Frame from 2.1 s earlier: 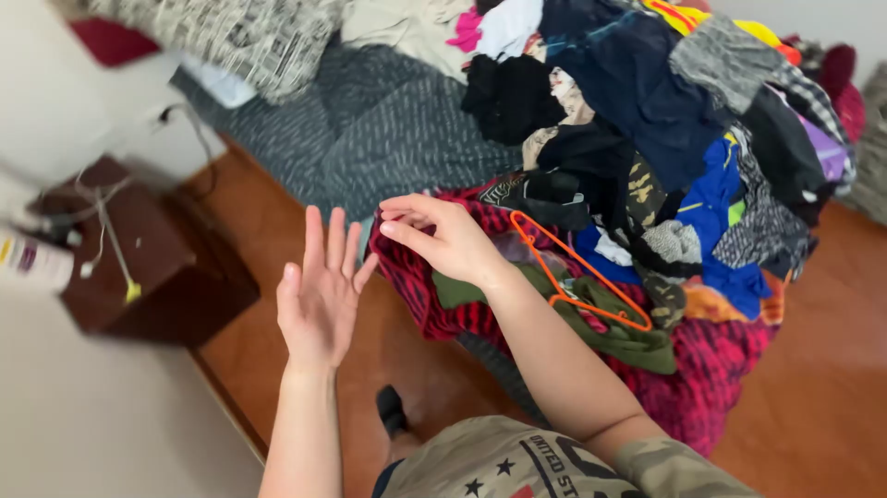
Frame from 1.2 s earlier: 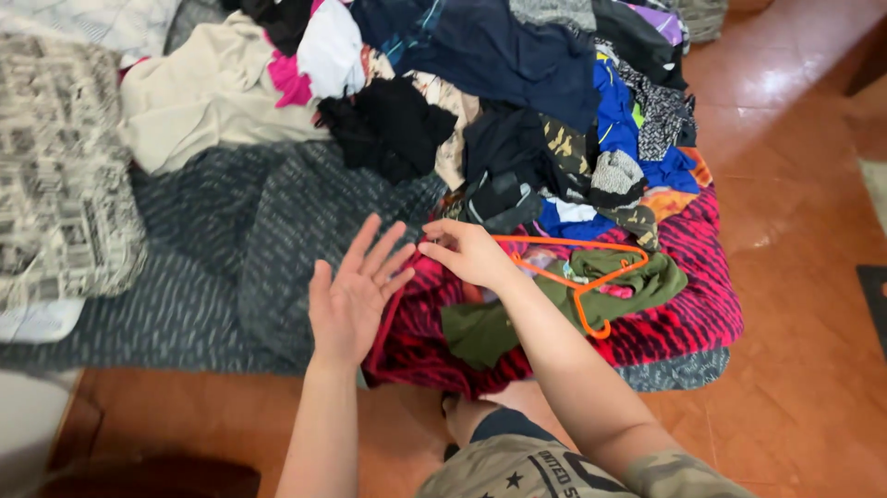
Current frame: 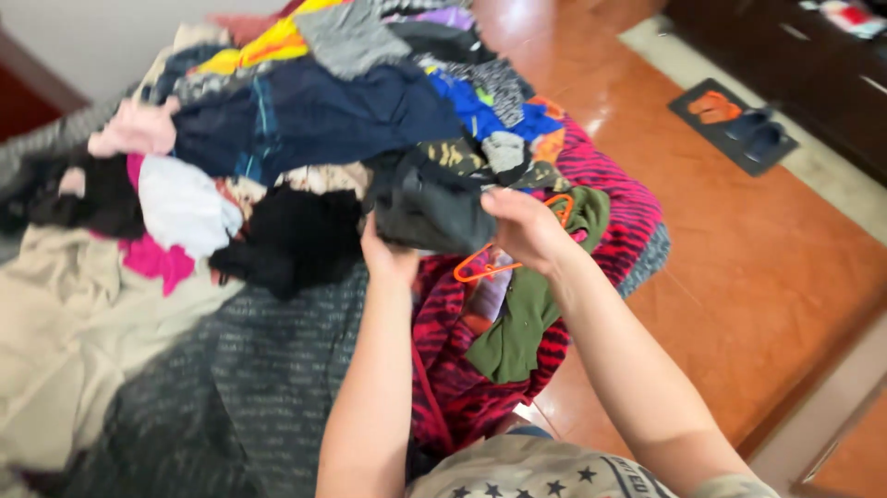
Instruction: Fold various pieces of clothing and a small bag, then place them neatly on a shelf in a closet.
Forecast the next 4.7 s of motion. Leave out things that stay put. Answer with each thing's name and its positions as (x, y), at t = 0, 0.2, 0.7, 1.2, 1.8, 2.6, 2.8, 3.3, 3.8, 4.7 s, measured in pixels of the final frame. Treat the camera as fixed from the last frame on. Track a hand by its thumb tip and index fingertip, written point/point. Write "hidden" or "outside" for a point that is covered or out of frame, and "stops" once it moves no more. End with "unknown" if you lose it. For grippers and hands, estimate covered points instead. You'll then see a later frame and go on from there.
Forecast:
black graphic T-shirt: (427, 208) (416, 208) (442, 250) (466, 216) (455, 235) (447, 189) (437, 181) (416, 167) (462, 140) (460, 125)
left hand: (369, 211)/(390, 194) (403, 192)/(408, 169) (445, 197)/(452, 203) (442, 185)/(455, 155) (468, 121)/(481, 126) (387, 14)/(357, 38) outside/(329, 12) outside outside outside
right hand: (487, 196)/(467, 197) (503, 218)/(493, 221) (463, 196)/(446, 186) (515, 154)/(505, 139) (496, 157)/(491, 135) (530, 111)/(548, 99) (571, 73)/(592, 60) (609, 62)/(634, 45) outside outside

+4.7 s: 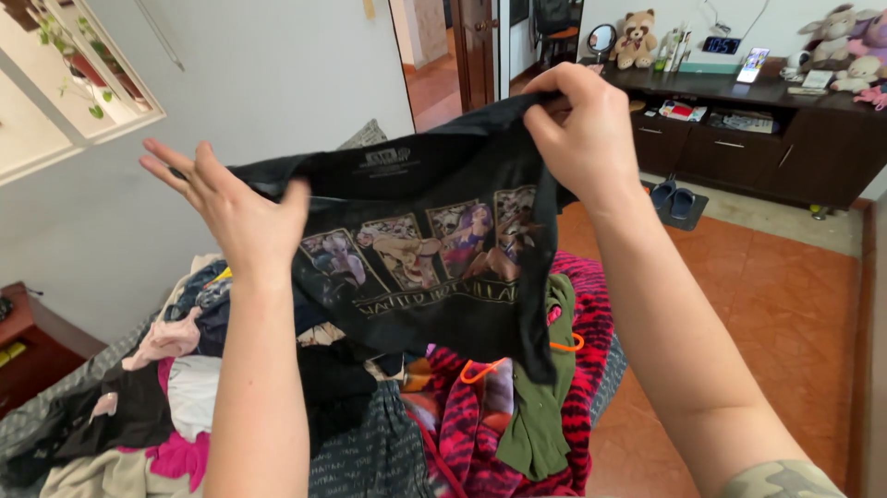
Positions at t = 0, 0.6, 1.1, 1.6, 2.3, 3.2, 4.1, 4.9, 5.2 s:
black graphic T-shirt: (420, 246) (434, 282) (415, 266) (373, 282) (454, 443) (451, 459) (478, 337) (848, 281) outside
left hand: (308, 179)/(212, 145) (262, 199)/(266, 197) (286, 171)/(331, 172) (287, 259)/(372, 249) (383, 431)/(409, 421) (415, 456)/(422, 454) (450, 345)/(434, 320) (836, 283)/(809, 235) outside
right hand: (532, 106)/(534, 89) (559, 115)/(560, 97) (462, 118)/(456, 114) unknown

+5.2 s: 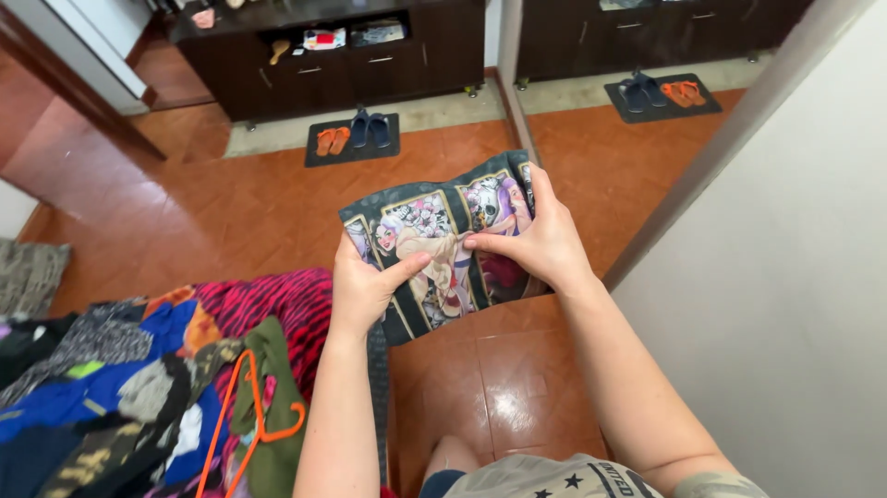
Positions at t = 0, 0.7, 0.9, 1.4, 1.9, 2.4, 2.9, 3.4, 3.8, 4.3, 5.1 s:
black graphic T-shirt: (443, 245) (382, 105) (360, 98) (297, 48) (246, 4) outside outside outside outside outside outside
left hand: (427, 255)/(396, 211) (334, 86)/(340, 84) (317, 80)/(319, 77) (276, 49)/(260, 39) (215, 4)/outside outside outside outside outside outside outside
right hand: (468, 244)/(514, 166) (422, 76)/(422, 74) (398, 57)/(397, 60) (315, 30)/(318, 3) outside outside outside outside outside outside outside

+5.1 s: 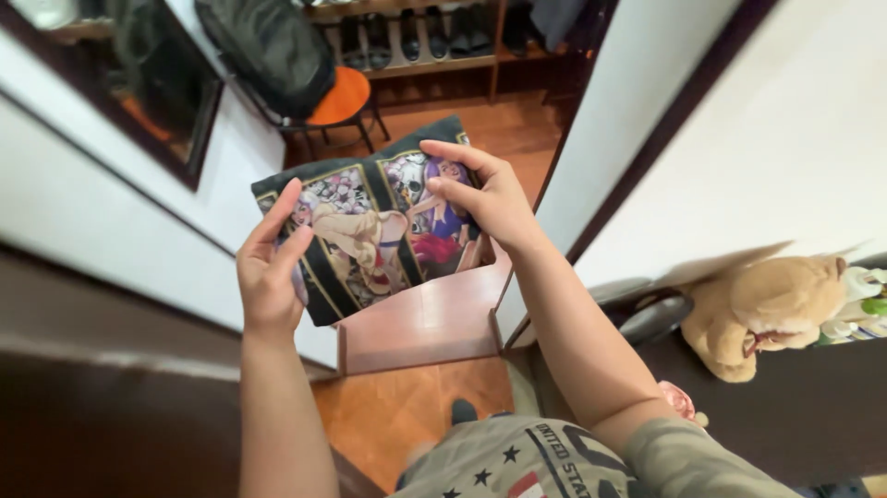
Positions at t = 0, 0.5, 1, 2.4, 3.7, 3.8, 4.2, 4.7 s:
black graphic T-shirt: (374, 224) (378, 88) (398, 7) outside outside outside outside outside
left hand: (310, 234)/(299, 188) (324, 78)/(329, 45) outside outside outside outside outside outside
right hand: (432, 187)/(424, 151) (420, 62)/(419, 44) outside outside outside outside outside outside

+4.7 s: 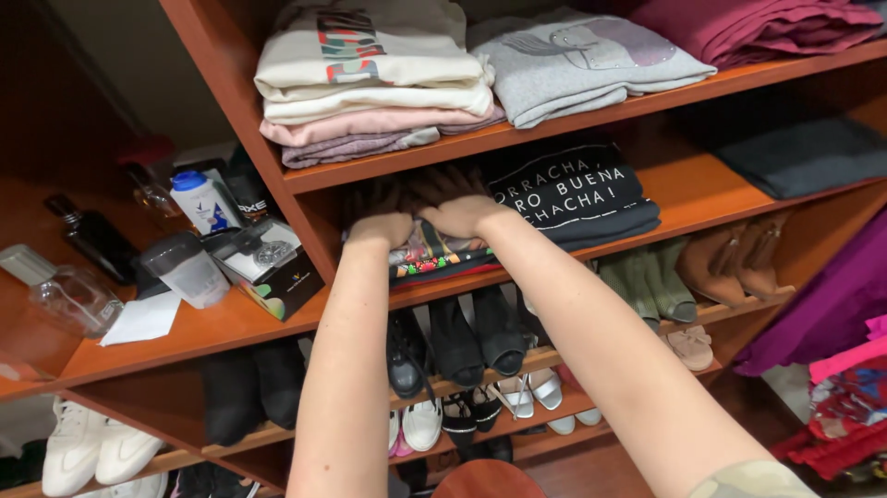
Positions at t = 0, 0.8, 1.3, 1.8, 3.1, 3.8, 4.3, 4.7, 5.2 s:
black graphic T-shirt: (430, 238) (433, 216) (433, 216) hidden hidden hidden hidden hidden hidden
left hand: (408, 211)/(405, 185) (402, 314)/(411, 275) outside/(323, 435) outside unknown
right hand: (420, 212)/(411, 182) (414, 309)/(414, 285) (343, 465)/(333, 425) outside unknown

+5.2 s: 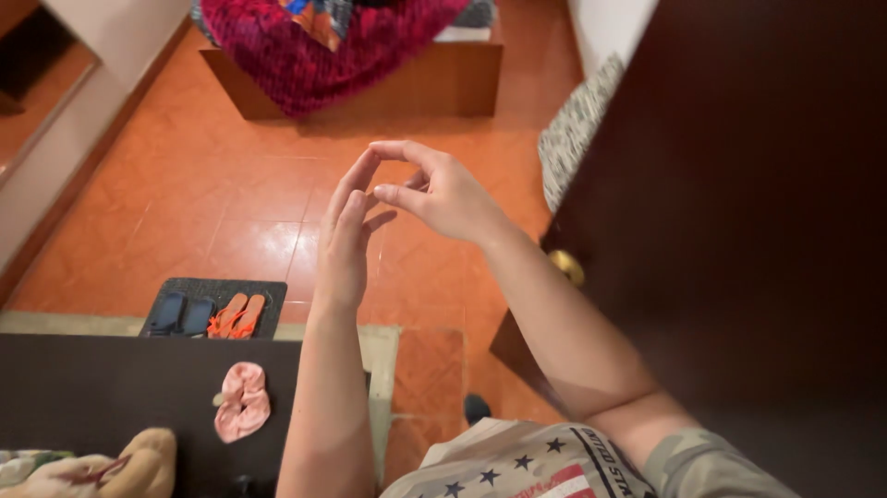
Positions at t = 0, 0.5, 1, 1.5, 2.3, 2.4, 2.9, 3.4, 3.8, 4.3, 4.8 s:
left hand: (357, 192)/(368, 154) (331, 95)/(337, 77) outside outside outside outside outside outside outside outside outside
right hand: (382, 192)/(377, 148) (350, 99)/(344, 74) (271, 12)/outside outside outside outside outside outside outside outside outside

